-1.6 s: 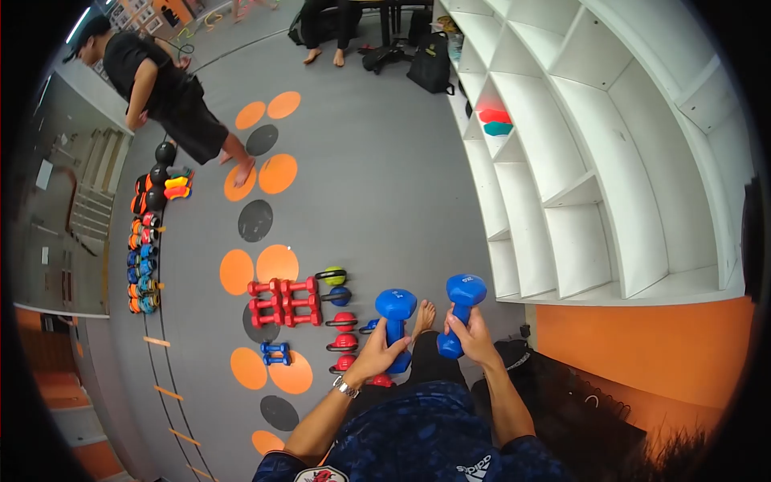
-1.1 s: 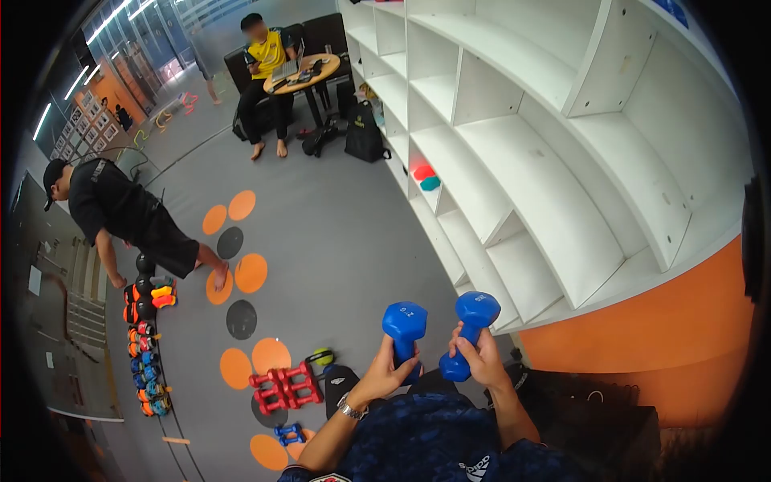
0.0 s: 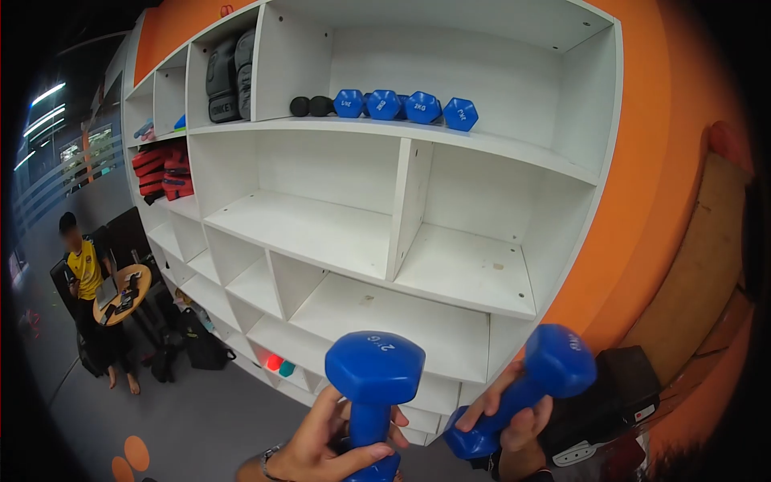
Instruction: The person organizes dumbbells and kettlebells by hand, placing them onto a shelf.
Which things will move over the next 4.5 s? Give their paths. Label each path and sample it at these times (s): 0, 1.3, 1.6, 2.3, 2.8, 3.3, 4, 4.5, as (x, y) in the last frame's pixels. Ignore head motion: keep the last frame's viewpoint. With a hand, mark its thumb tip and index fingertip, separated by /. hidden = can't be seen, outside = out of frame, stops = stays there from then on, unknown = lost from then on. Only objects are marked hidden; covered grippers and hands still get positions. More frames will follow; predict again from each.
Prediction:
blue 2 kg dumbbell: (371, 416) (499, 85) (505, 102) (501, 129) (495, 127) (496, 124) stops
blue 2 kg dumbbell: (520, 394) (548, 90) (536, 109) (531, 127) stops
left hand: (388, 450)/(371, 374) (516, 71)/(505, 73) (512, 88)/(509, 87) (494, 113)/(502, 116) (504, 112)/(503, 116) (508, 123)/(507, 120) (495, 131)/(507, 121) (496, 130)/(508, 122)
right hand: (525, 412)/(510, 360) (541, 66)/(540, 80) (524, 100)/(530, 104) (518, 121)/(520, 121) (514, 118)/(517, 119) (513, 133)/(519, 122) (521, 141)/(532, 121) (521, 141)/(529, 120)

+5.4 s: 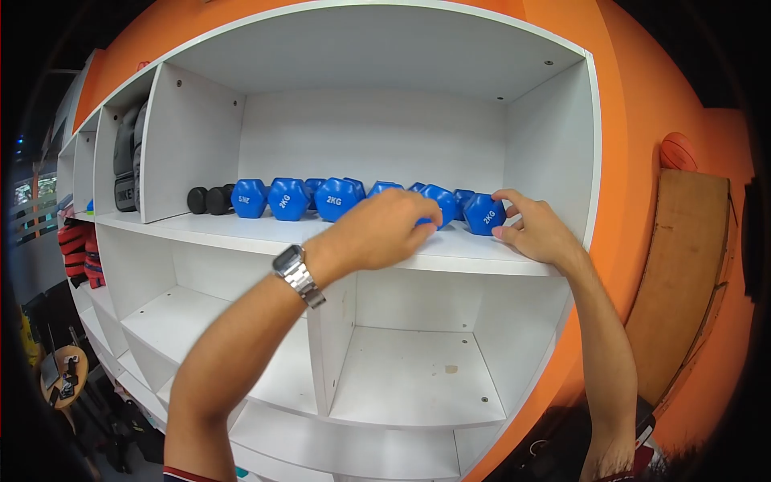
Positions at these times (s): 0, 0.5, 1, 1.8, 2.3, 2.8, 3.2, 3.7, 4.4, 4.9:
left hand: (431, 230)/(434, 227) (429, 230)/(435, 226) (467, 481)/(485, 478) outside outside unknown
right hand: (502, 228)/(500, 200) (520, 225)/(528, 201) outside unknown

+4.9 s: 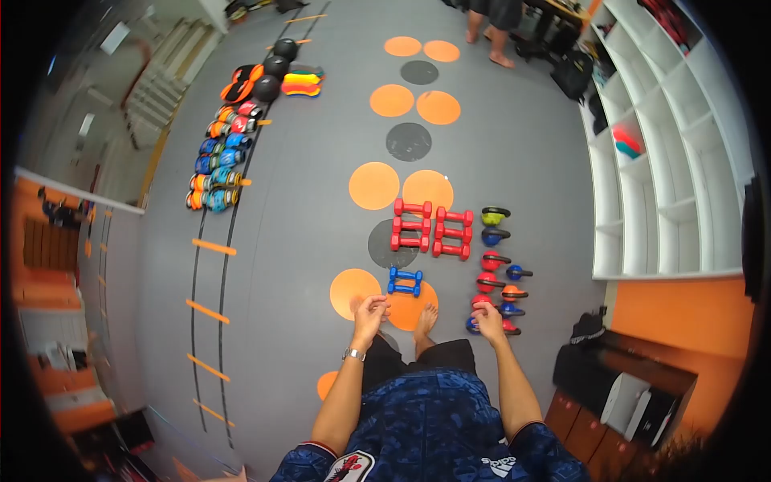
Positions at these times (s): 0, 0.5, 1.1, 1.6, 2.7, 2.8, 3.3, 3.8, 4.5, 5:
blue 2 kg dumbbell: (406, 275) (406, 275) (406, 275) (399, 277) (429, 350) (444, 367) (538, 404) (610, 389) (689, 362) (715, 279)
blue 2 kg dumbbell: (404, 288) (404, 288) (404, 288) (403, 289) (446, 408) (461, 425) (564, 450) (639, 431) (703, 385) hidden
left hand: (384, 303)/(384, 298) (374, 269)/(374, 258) (402, 276)/(405, 265) (405, 282)/(405, 274) (446, 378)/(445, 370) (462, 401)/(459, 393) (566, 436)/(570, 422) (635, 413)/(641, 394) (710, 383)/(711, 364) (736, 291)/(732, 276)
right hand: (477, 314)/(475, 305) (413, 315)/(433, 308) (396, 298)/(399, 298) (403, 286)/(405, 291) (452, 409)/(446, 400) (463, 427)/(463, 415) (566, 454)/(567, 441) (640, 434)/(640, 420) (696, 396)/(697, 384) unknown

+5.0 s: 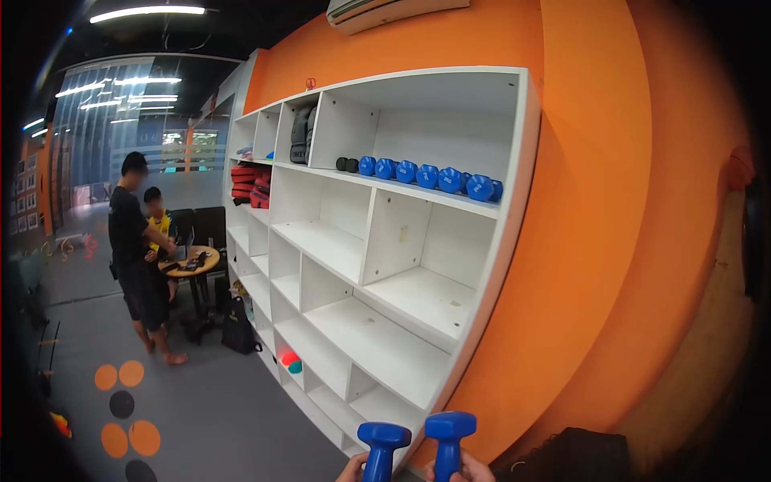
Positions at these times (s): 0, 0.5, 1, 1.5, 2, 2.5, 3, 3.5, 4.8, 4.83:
blue 2 kg dumbbell: (379, 462) (339, 319) (388, 167) (431, 144) (454, 154) (455, 162) (449, 161) (451, 163) hidden hidden
blue 2 kg dumbbell: (448, 453) (426, 347) (450, 177) (474, 138) (489, 158) (492, 174) (483, 170) (477, 166) hidden hidden
left hand: outside/(377, 451) (329, 329)/(345, 305) (382, 151)/(401, 157) (430, 131)/(437, 137) (457, 143)/(459, 148) (458, 150)/(458, 155) (456, 148)/(452, 154) (457, 148)/(452, 156) (370, 301)/(374, 300) (369, 310)/(372, 310)
right hand: (449, 477)/(438, 450) (415, 365)/(409, 351) (435, 159)/(436, 165) (450, 123)/(464, 131) (474, 145)/(478, 147) (478, 158)/(481, 159) (459, 159)/(474, 157) (458, 166)/(468, 158) (405, 353)/(411, 350) (398, 368)/(404, 365)

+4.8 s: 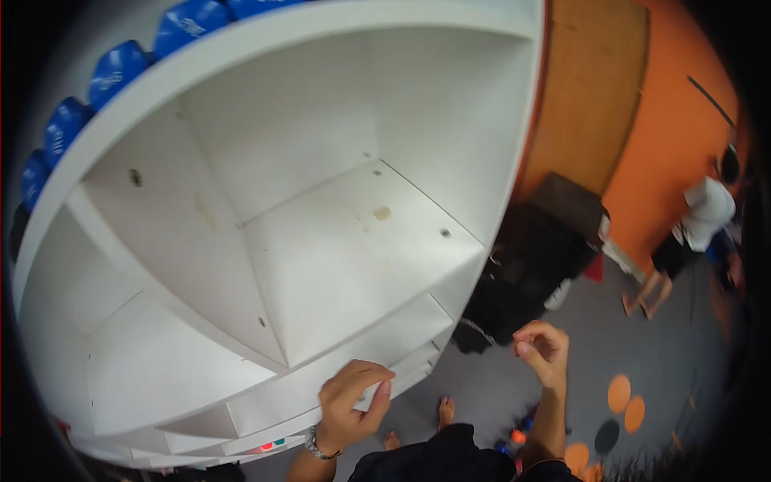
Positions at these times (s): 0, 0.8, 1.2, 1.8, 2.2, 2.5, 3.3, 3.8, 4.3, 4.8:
left hand: (382, 380)/(389, 374) (503, 463)/(507, 459) outside/(524, 481) (557, 481)/(554, 481) outside outside outside outside unknown
right hand: (516, 350)/(517, 340) (497, 477)/(519, 468) outside outside outside outside unknown

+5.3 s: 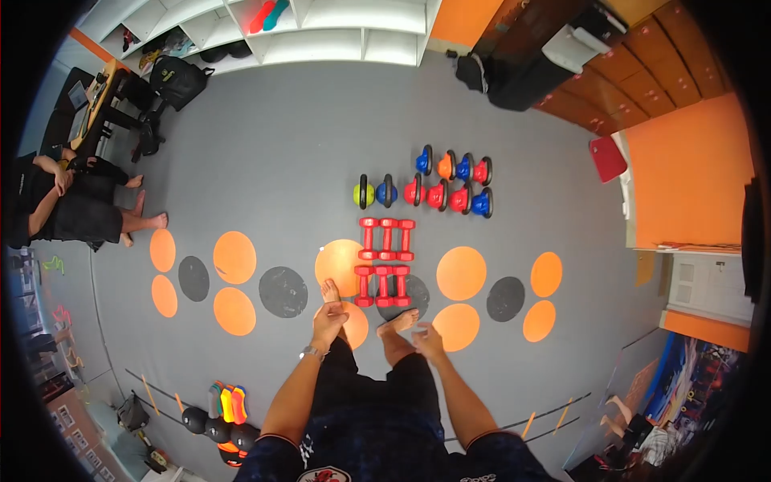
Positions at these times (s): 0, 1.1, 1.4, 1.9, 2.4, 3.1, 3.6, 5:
red dumbbell: (364, 286) (363, 285) (363, 288) (363, 312) (302, 347) (127, 170) outside hidden
red dumbbell: (401, 286) (402, 287) (402, 289) (396, 312) (342, 344) (215, 145) outside hidden
left hand: (346, 313)/(341, 304) (371, 284)/(367, 280) (370, 286)/(367, 282) (372, 313)/(367, 308) (320, 349)/(312, 328) (145, 163)/(165, 109) outside unknown
right hand: (412, 332)/(418, 322) (396, 281)/(401, 279) (396, 285)/(400, 282) (387, 310)/(390, 310) (324, 347)/(328, 336) (195, 138)/(202, 112) unknown

